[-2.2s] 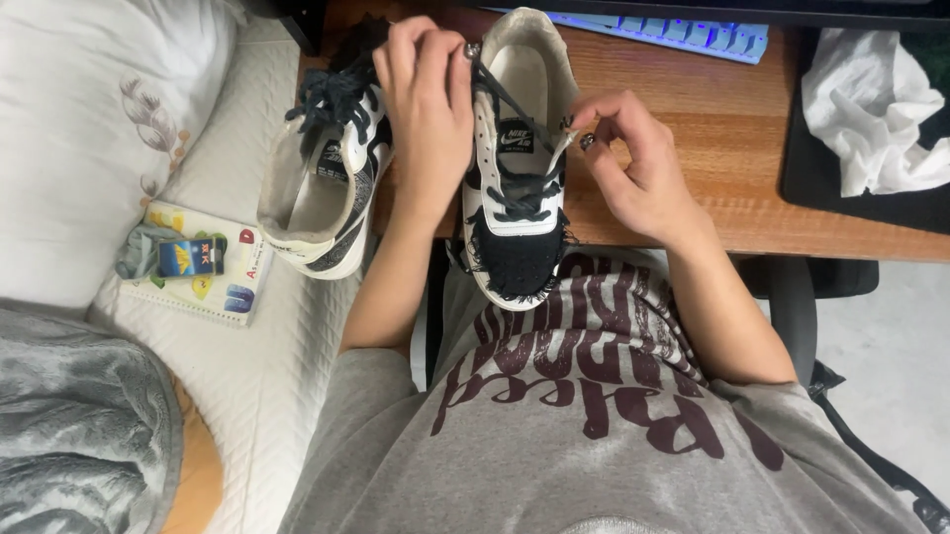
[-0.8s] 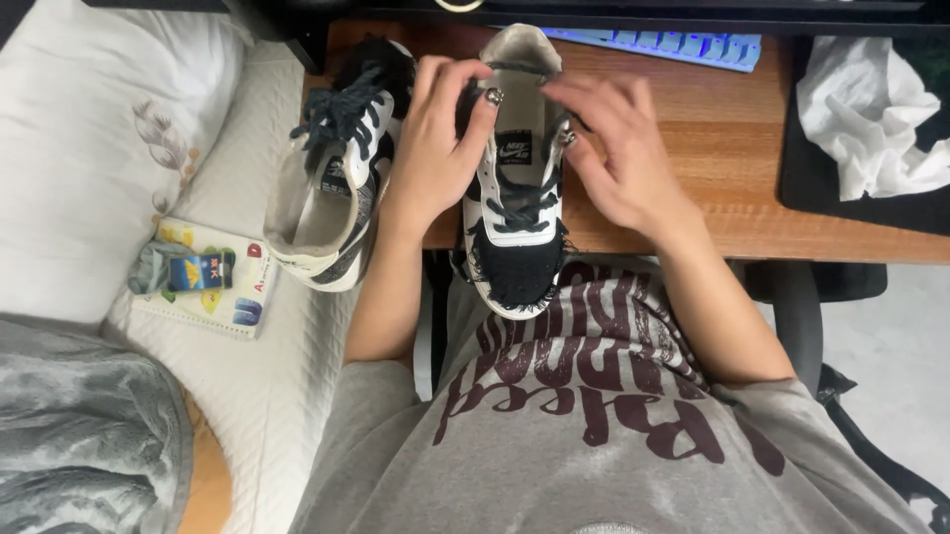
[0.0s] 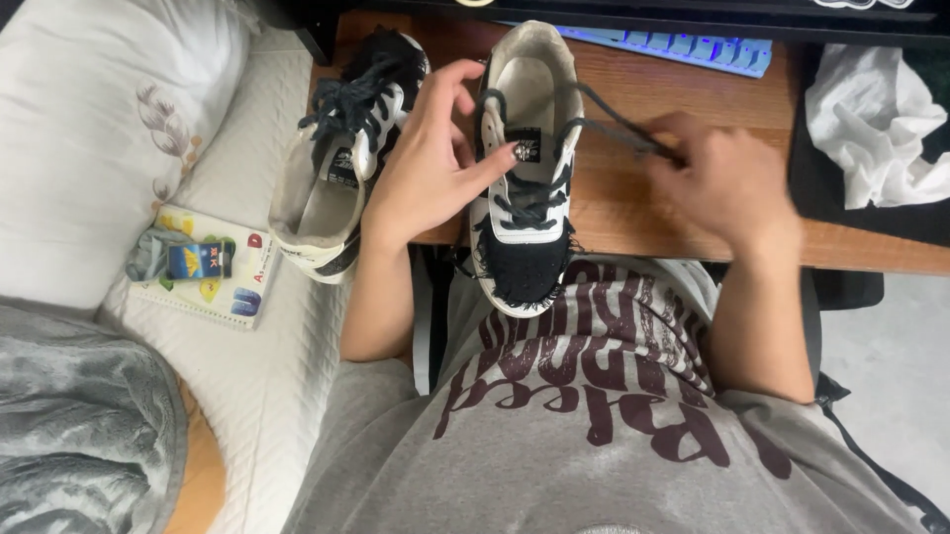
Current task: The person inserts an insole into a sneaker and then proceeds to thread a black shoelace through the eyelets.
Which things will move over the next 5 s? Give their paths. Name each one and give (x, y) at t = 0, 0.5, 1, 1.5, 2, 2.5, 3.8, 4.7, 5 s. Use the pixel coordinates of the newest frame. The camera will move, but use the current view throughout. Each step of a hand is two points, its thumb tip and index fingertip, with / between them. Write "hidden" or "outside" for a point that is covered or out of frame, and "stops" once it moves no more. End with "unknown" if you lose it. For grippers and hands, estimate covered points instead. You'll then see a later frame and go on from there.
black and white sneaker: (525, 172) (529, 169) (555, 165) (565, 151) stops
black shoelace: (601, 126) (581, 141) (514, 129) (557, 243) (628, 181) (625, 184) (555, 228) stops
left hand: (511, 153)/(479, 74) (509, 141)/(489, 90) (488, 121)/(480, 82) (542, 248)/(546, 223) (497, 201)/(524, 181) (466, 168)/(475, 148) (555, 189)/(563, 197) (565, 193)/(558, 196) (556, 167)/(564, 187)
right hand: (650, 157)/(647, 128) (678, 146)/(689, 85) (593, 145)/(598, 80) (559, 231)/(545, 172) (801, 175)/(755, 209) (782, 137)/(771, 188) (573, 187)/(577, 168) (600, 182)/(581, 164) (591, 168)/(573, 162)

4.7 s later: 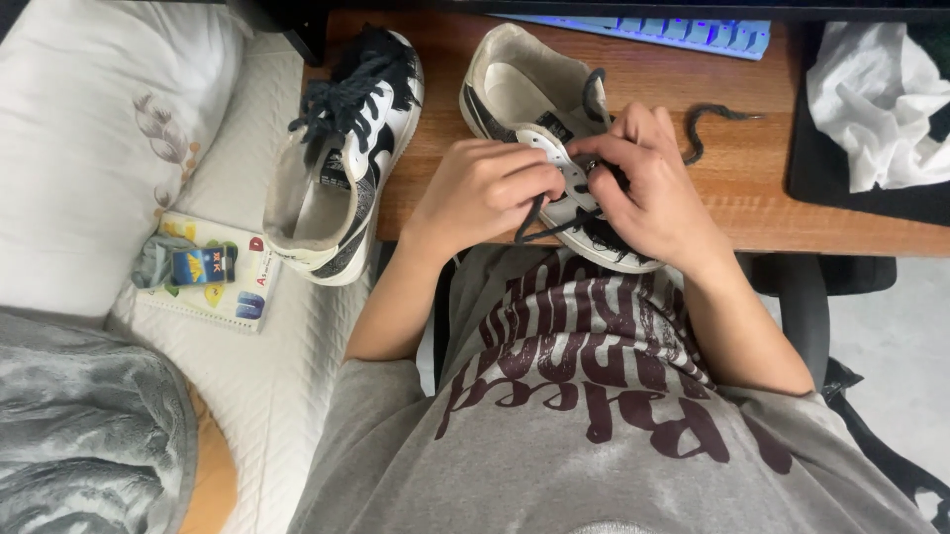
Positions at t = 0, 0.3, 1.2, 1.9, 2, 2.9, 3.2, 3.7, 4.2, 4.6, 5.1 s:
black and white sneaker: (561, 148) (560, 149) (567, 151) (570, 153) (565, 152) (566, 152) (565, 152) (549, 162) (541, 169) (532, 165) (532, 165)
black shoelace: (552, 220) (550, 220) (627, 128) (607, 156) (630, 142) (614, 154) (641, 123) (642, 135) (646, 140) (615, 139) (577, 151)
left hand: (559, 187)/(552, 191) (549, 161)/(557, 181) (528, 148)/(557, 146) (528, 167)/(536, 180) (527, 171)/(535, 184) (523, 179)/(526, 193) (523, 185)/(554, 164) (554, 145)/(540, 133) (571, 131)/(559, 136) (519, 121)/(515, 135) (396, 110)/(398, 77)
right hand: (596, 175)/(576, 156) (586, 161)/(568, 155) (766, 15)/(752, 15) (625, 115)/(619, 104) (673, 73)/(669, 71) (635, 105)/(631, 103) (737, 30)/(733, 39) (767, 63)/(755, 89) (776, 104)/(763, 78) (787, 100)/(749, 79) (832, 65)/(797, 88)

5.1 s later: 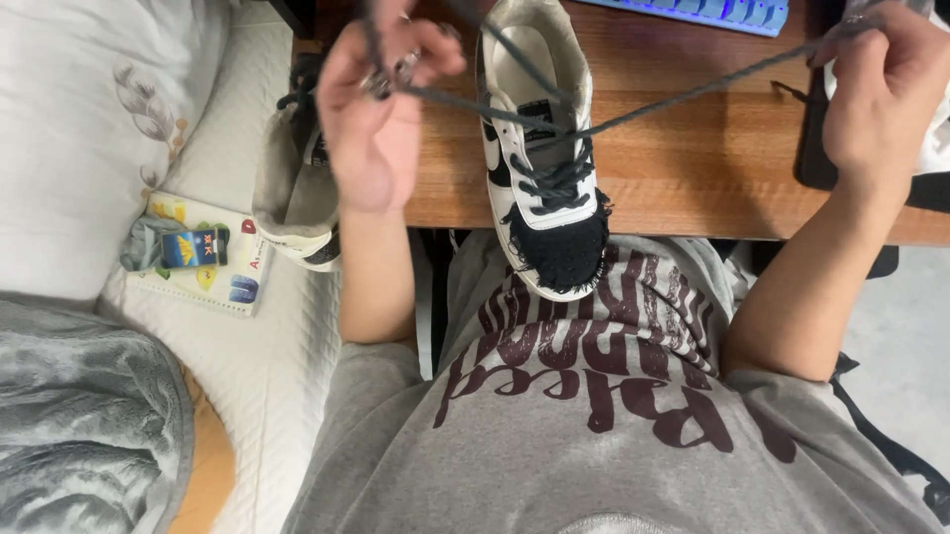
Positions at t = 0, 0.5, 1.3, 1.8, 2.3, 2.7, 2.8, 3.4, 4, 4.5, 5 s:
black shoelace: (586, 131) (581, 132) (578, 136) (568, 182) (561, 206) (585, 180) (593, 178) (556, 151) (577, 150) (584, 153) (616, 170)
left hand: (395, 84)/(397, 47) (250, 68)/(314, 74) (295, 75)/(347, 77) (550, 210)/(607, 151) (543, 200)/(602, 173) (476, 179)/(493, 152) (418, 169)/(424, 131) (334, 127)/(276, 101) (549, 164)/(542, 122) (506, 213)/(494, 173) (563, 108)/(569, 83)
right hand: (859, 40)/(818, 65) (882, 36)/(851, 43) (899, 68)/(869, 90) (633, 196)/(584, 179) (609, 215)/(548, 205) (738, 219)/(788, 201) (938, 198)/outside (775, 61)/(778, 63) (605, 179)/(603, 172) (670, 87)/(664, 73) (624, 110)/(635, 94)

